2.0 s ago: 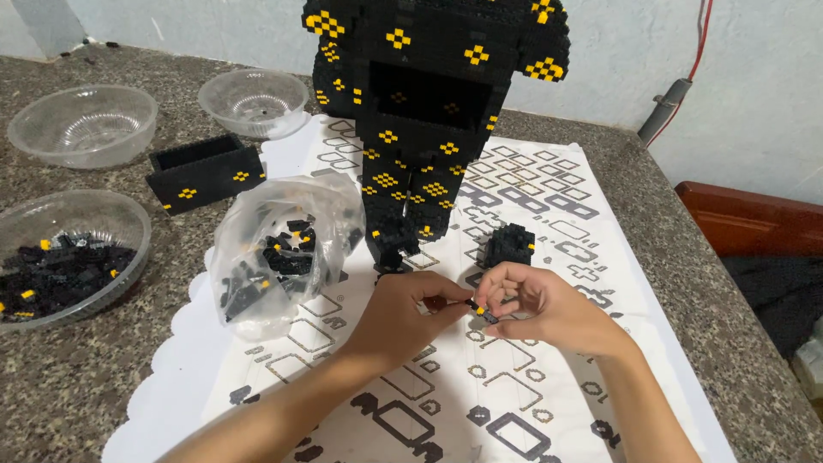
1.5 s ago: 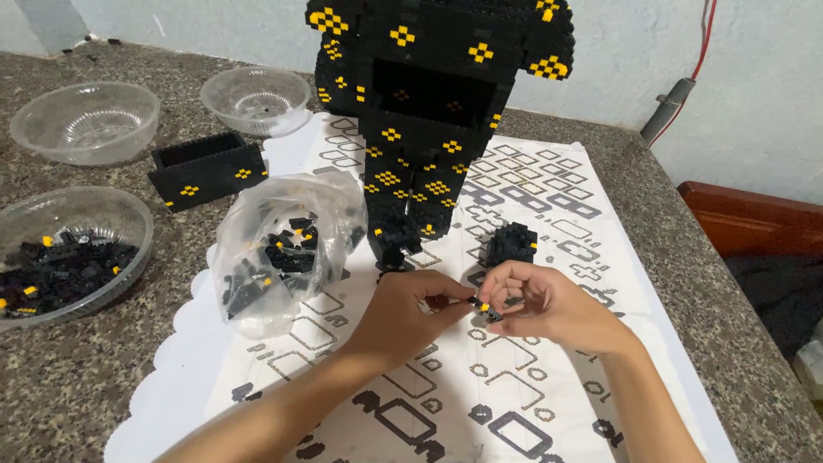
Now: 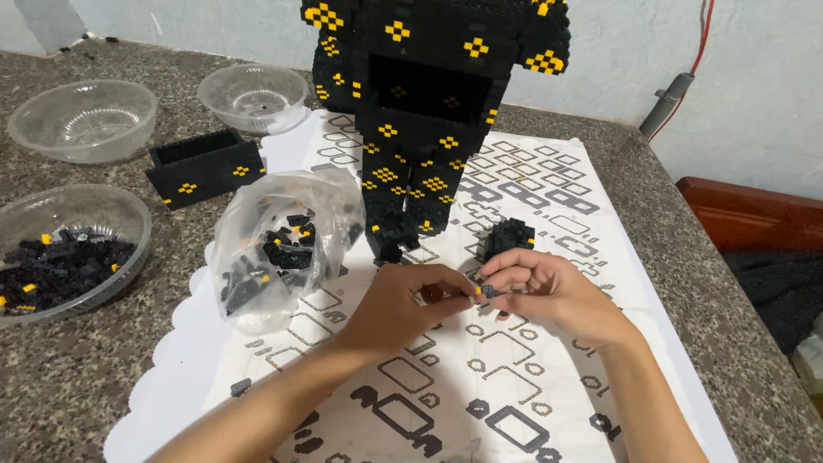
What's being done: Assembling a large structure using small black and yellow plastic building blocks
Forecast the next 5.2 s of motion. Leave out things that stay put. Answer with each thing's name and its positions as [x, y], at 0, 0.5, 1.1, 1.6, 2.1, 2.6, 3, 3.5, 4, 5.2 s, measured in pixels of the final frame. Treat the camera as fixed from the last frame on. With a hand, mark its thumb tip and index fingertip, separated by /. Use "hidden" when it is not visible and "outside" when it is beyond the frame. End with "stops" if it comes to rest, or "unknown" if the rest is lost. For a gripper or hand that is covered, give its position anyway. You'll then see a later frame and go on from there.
left hand: [465, 301]/[476, 291] [463, 307]/[466, 296] [465, 310]/[463, 303] [466, 313]/[463, 307] [459, 291]/[460, 283] [453, 285]/[462, 272] [456, 290]/[460, 278] [455, 284]/[455, 277] [460, 282]/[468, 269] [459, 291]/[456, 277]
right hand: [500, 309]/[480, 278] [502, 303]/[485, 273] [499, 298]/[482, 274] [498, 299]/[481, 274] [499, 291]/[484, 268] [495, 299]/[480, 267] [499, 294]/[482, 265] [496, 298]/[478, 270] [494, 295]/[479, 267] [483, 298]/[472, 281]

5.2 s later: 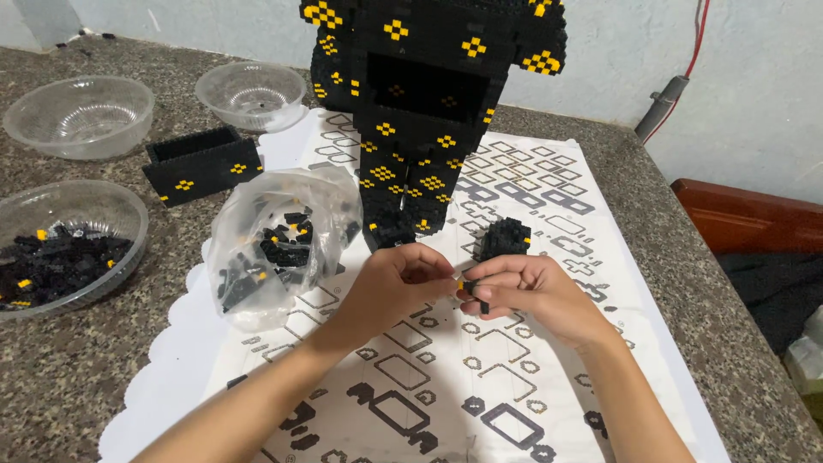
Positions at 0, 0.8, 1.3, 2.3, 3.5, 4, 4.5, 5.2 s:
small black and yellow block assembly: [469, 289] [472, 275] [474, 272] [475, 271] [466, 276] [464, 273] [491, 244] [486, 255]
small black block: hidden hidden hidden hidden [352, 231] [384, 235] hidden hidden
left hand: [456, 289]/[453, 276] [263, 218]/[266, 244] [277, 239]/[292, 225] [290, 234]/[287, 231] [348, 236]/[357, 230] [382, 239]/[386, 235] [412, 257]/[415, 243] [445, 306]/[448, 306]
right hand: [479, 296]/[468, 279] [484, 277]/[471, 267] [488, 278]/[475, 259] [489, 276]/[476, 257] [478, 280]/[466, 262] [470, 278]/[458, 259] [502, 252]/[498, 231] [493, 264]/[490, 244]

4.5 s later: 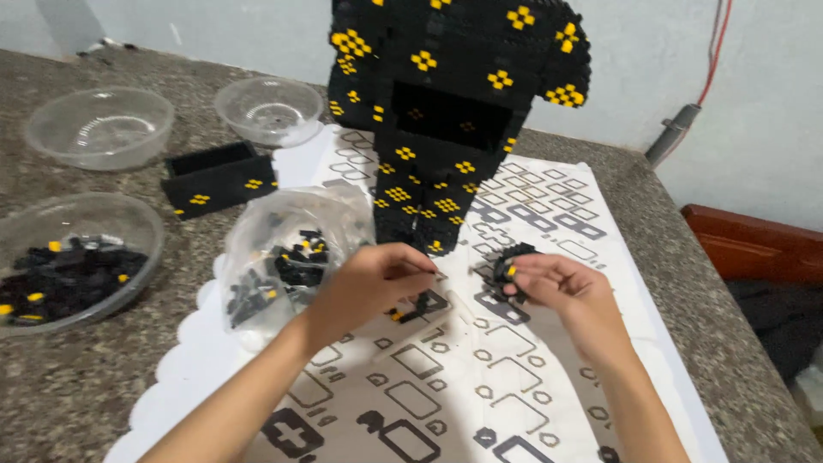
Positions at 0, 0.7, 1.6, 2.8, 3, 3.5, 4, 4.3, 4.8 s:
small black and yellow block assembly: [508, 273] [503, 284] [490, 288] [488, 293] [489, 292] [494, 287] [496, 285] [505, 282] [489, 291]
small black block: hidden hidden hidden hidden hidden hidden hidden [424, 261] [437, 283]
left hand: [430, 285]/[432, 270] [462, 336]/[465, 336] [451, 318]/[452, 322] [451, 299]/[456, 290] [432, 269]/[435, 260] [368, 223]/[374, 214] [324, 219]/[324, 209] [411, 251]/[419, 240] [451, 294]/[455, 283]
right hand: [520, 282]/[515, 260] [510, 293]/[507, 273] [502, 298]/[495, 277] [499, 301]/[492, 280] [500, 302]/[491, 282] [508, 300]/[496, 280] [506, 295]/[497, 276] [517, 288]/[504, 271] [500, 301]/[493, 277]

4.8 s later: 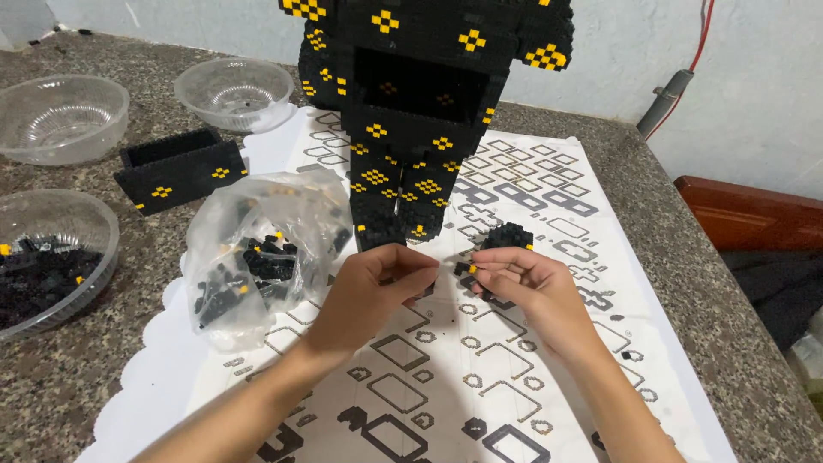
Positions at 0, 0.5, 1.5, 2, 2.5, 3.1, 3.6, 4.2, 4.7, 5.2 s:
small black and yellow block assembly: [471, 271] [456, 294] [465, 293] stops
small black block: [415, 265] [430, 287] [429, 289] [430, 290] [431, 290] [434, 294] [436, 300] [435, 298] [441, 298] [442, 297]
left hand: [430, 277]/[434, 265] [429, 274]/[433, 266] [431, 274]/[435, 269] [431, 278]/[435, 272] [431, 280]/[434, 274] [436, 285]/[439, 277] [442, 291]/[444, 278] stops
right hand: [482, 281]/[476, 257] [464, 293]/[454, 276] [474, 296]/[465, 277] [481, 290]/[476, 270] [482, 288]/[476, 267] [484, 291]/[473, 265] stops

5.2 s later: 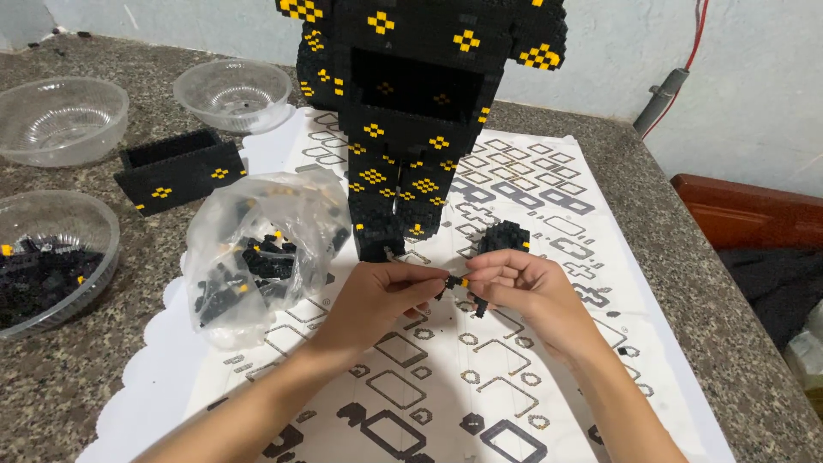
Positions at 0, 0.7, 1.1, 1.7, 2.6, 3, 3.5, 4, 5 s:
small black and yellow block assembly: [464, 286] [462, 288] [462, 290] [463, 292] [465, 301] [466, 306] [459, 314] stops
small black block: [440, 293] [439, 296] [439, 297] [443, 295] [442, 311] [447, 309] [441, 318] stops
small whitish plastic hammer: hidden hidden hidden hidden hidden hidden [440, 285] [451, 286] [457, 299]
left hand: [438, 287]/[443, 274] [442, 289]/[444, 277] [441, 289]/[445, 280] [444, 290]/[446, 286] [447, 299]/[443, 283] [433, 282]/[429, 274] [423, 282]/[437, 281] [436, 290]/[448, 287] [443, 299]/[453, 291]
right hand: [477, 292]/[472, 265] [470, 296]/[466, 270] [472, 293]/[466, 271] [475, 294]/[464, 273] [482, 298]/[468, 281] [480, 300]/[467, 286] [471, 314]/[464, 299] [466, 315]/[460, 300] [459, 315]/[456, 300]

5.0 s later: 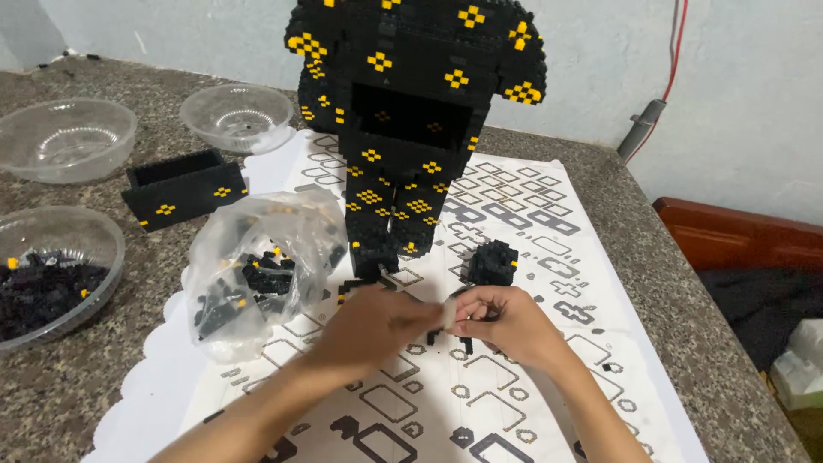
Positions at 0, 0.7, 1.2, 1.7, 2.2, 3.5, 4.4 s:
small black and yellow block assembly: [451, 333] [449, 331] [449, 331] [448, 329] [449, 329] [453, 307] [442, 280]
small black block: [431, 338] [429, 338] [430, 336] [430, 335] [432, 334] [436, 313] [424, 286]
small whitish plastic hammer: [446, 315] [436, 320] [439, 317] [429, 296] [404, 272] [435, 292] [406, 326]
left hand: [433, 315]/[442, 307] [429, 319]/[436, 317] [434, 313]/[437, 314] [422, 292]/[426, 285] [389, 283]/[409, 254] [424, 300]/[431, 291] [420, 285]/[425, 277]
right hand: [449, 331]/[446, 316] [453, 329]/[450, 314] [453, 330]/[448, 312] [450, 331]/[448, 315] [449, 333]/[447, 315] [458, 315]/[457, 281] [475, 295]/[456, 280]

